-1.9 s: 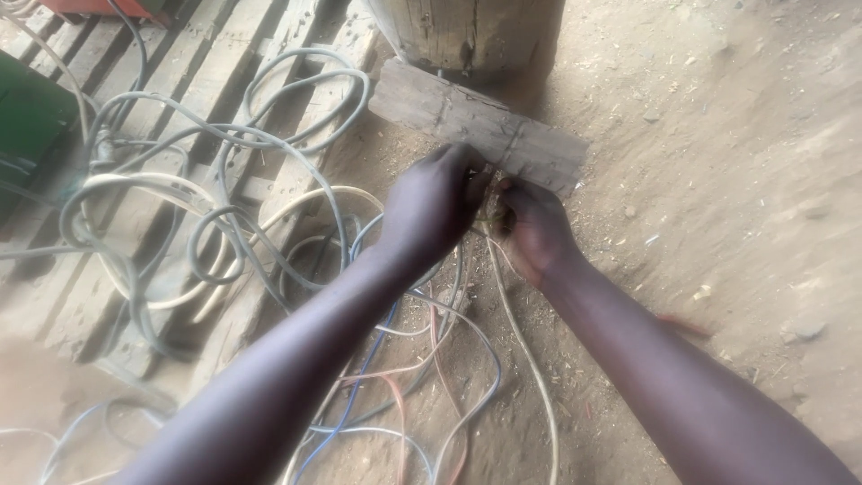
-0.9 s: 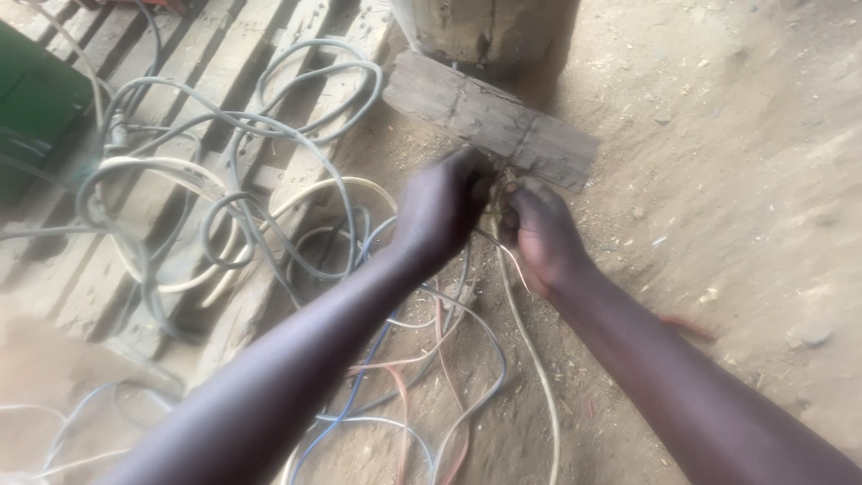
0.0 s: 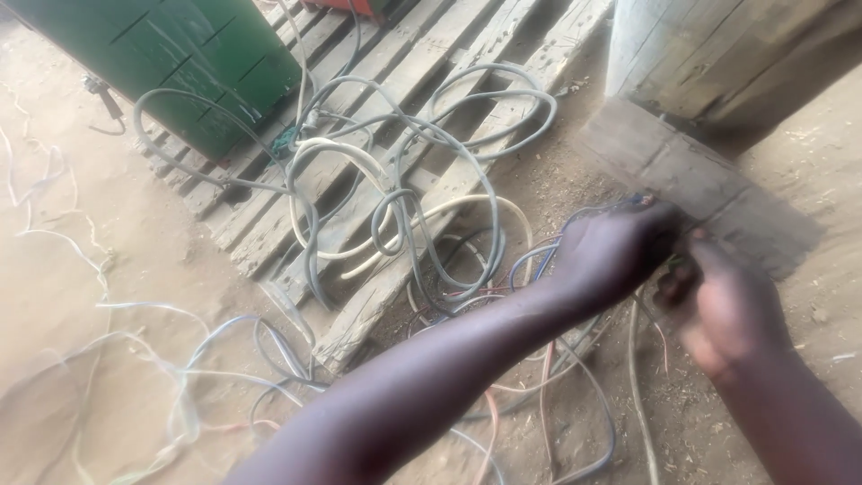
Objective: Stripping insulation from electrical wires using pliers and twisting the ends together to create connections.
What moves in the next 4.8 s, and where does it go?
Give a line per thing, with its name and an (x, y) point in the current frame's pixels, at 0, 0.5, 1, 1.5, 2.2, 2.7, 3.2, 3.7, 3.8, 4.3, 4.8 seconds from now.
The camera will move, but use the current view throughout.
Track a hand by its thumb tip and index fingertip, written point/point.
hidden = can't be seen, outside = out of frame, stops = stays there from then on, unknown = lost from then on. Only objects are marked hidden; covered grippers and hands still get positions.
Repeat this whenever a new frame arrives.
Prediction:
thin grey-white twin-core wire: (642, 304) (674, 327) (641, 312) (661, 307) (661, 299) (665, 300) (661, 310) (651, 302) (653, 304) (670, 332) (656, 318)
left hand: (668, 236)/(660, 244) (683, 240)/(676, 237) (690, 231)/(684, 224) (684, 234)/(695, 237) (680, 237)/(690, 238) (672, 235)/(695, 235) (658, 247)/(702, 236) (689, 242)/(691, 236) (686, 245)/(685, 241) (672, 238)/(671, 245) (681, 240)/(682, 247)
right hand: (689, 238)/(688, 232) (716, 238)/(677, 224) (678, 232)/(675, 229) (705, 263)/(703, 259) (697, 275)/(688, 270) (696, 279)/(684, 275) (694, 276)/(686, 271) (690, 273)/(681, 270) (693, 275)/(680, 272) (690, 266)/(675, 257) (655, 265)/(651, 264)

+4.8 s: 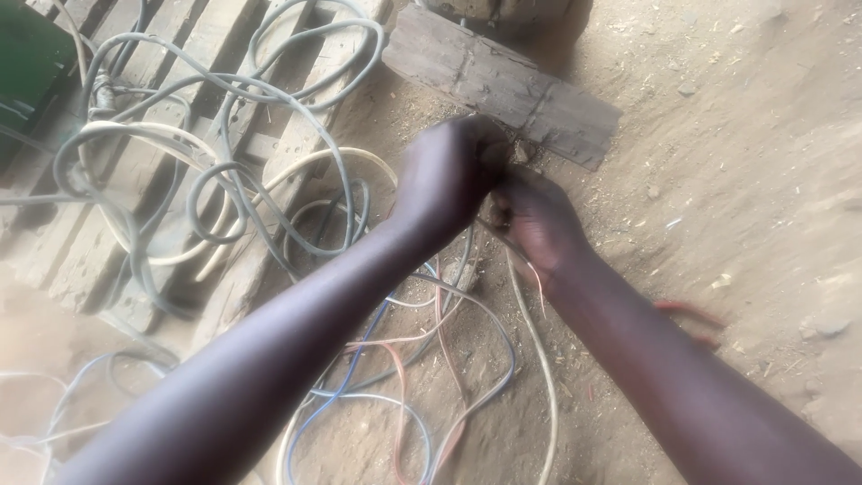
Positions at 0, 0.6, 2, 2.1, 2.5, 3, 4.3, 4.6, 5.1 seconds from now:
thin grey-white twin-core wire: (501, 236) (500, 211) (480, 219) (489, 238) (490, 237) (496, 242) (525, 213) (538, 263) (523, 267)
left hand: (504, 153)/(506, 160) (495, 128)/(489, 131) (502, 156)/(502, 165) (494, 154)/(494, 154) (500, 138)/(501, 135) (505, 163)/(509, 150) (533, 209)/(526, 199) (559, 234)/(506, 244) (556, 223)/(504, 235)
right hand: (491, 184)/(489, 183) (515, 182)/(520, 186) (505, 182)/(495, 203) (510, 204)/(502, 232) (511, 241)/(494, 243) (513, 225)/(498, 213) (534, 211)/(530, 213) (532, 259)/(530, 284) (534, 265)/(540, 304)

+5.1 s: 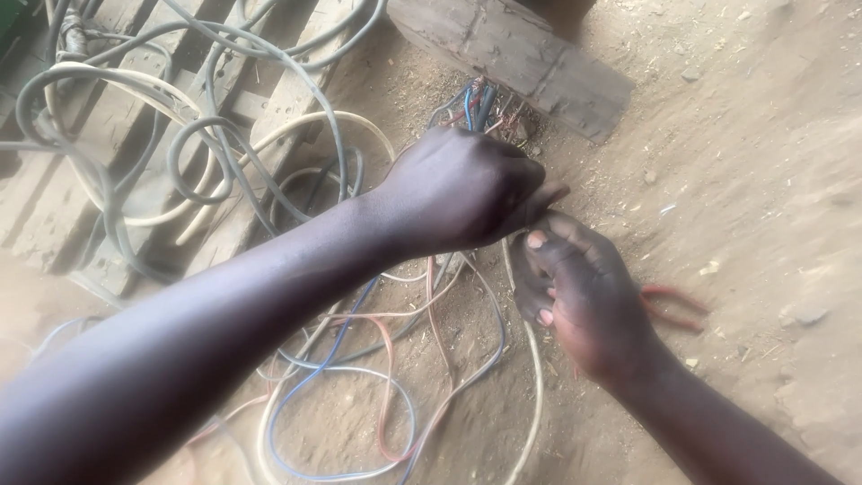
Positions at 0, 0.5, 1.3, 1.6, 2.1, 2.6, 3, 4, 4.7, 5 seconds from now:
red-handled pliers: (660, 299) (660, 299) (629, 304) (598, 303) (573, 308) (574, 309) (568, 317) (650, 443) (687, 413) (692, 409)
thin grey-white twin-core wire: (521, 238) (500, 246) (520, 251) (513, 244) (522, 259) (515, 259) (524, 266) (513, 411) (252, 292) (371, 248)
left hand: (559, 193)/(503, 205) (494, 235)/(465, 253) (507, 245)/(507, 256) (501, 233)/(504, 248) (516, 247)/(506, 260) (516, 247)/(503, 260) (529, 260)/(493, 269) (515, 423)/(440, 408) (404, 358)/(365, 374) (362, 262)/(328, 294)
right hand: (534, 236)/(537, 276) (594, 299)/(598, 296) (625, 327)/(641, 321) (578, 316)/(586, 316) (566, 342)/(540, 320) (561, 342)/(573, 354) (547, 358)/(566, 358) (635, 417)/(620, 412) unknown

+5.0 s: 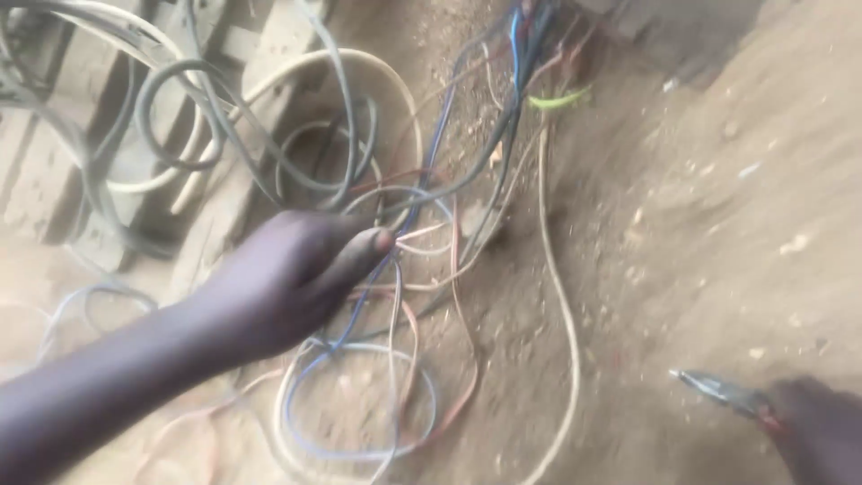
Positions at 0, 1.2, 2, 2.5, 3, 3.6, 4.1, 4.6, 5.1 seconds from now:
thin grey-white twin-core wire: (396, 242) (294, 116) (341, 100) (324, 88) (320, 118) (370, 196) (365, 227) (359, 227) (344, 167)
left hand: (385, 261)/(344, 299) (462, 46)/(480, 64) (532, 48)/(545, 73) (551, 40)/(557, 53) (556, 52)/(541, 65) (552, 89)/(561, 87) (532, 113)/(565, 86) (527, 117)/(561, 89) (539, 68)/(543, 74)
right hand: (768, 409)/(783, 413) (636, 295)/(634, 265) (615, 101)/(597, 58) (578, 73)/(557, 66) (598, 103)/(581, 91) (593, 79)/(586, 91) (594, 78)/(603, 89) (588, 86)/(581, 95) (558, 74)/(564, 82)

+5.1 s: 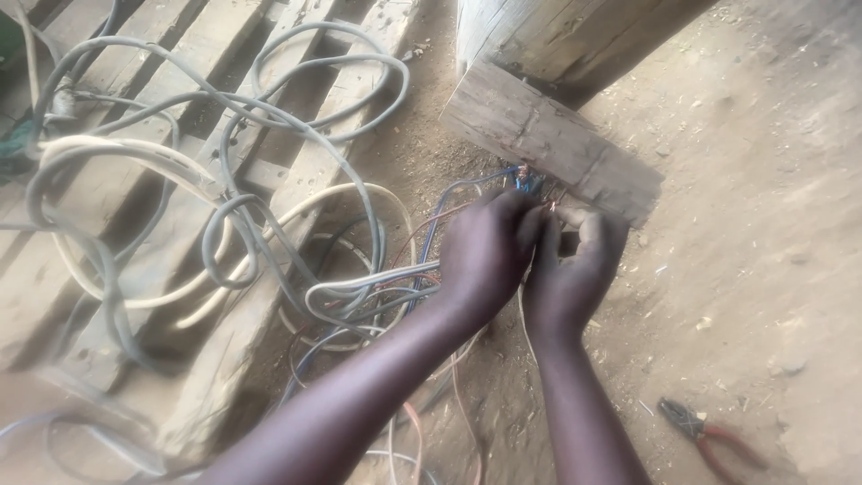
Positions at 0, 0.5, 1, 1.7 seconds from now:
thin grey-white twin-core wire: (384, 276) (382, 267) (380, 279) (569, 236)
left hand: (541, 210)/(539, 212) (538, 217)/(533, 216) (543, 211)/(546, 218) (560, 221)/(556, 227)
right hand: (549, 212)/(555, 218) (530, 223)/(552, 219) (532, 227)/(538, 234) (573, 197)/(571, 194)

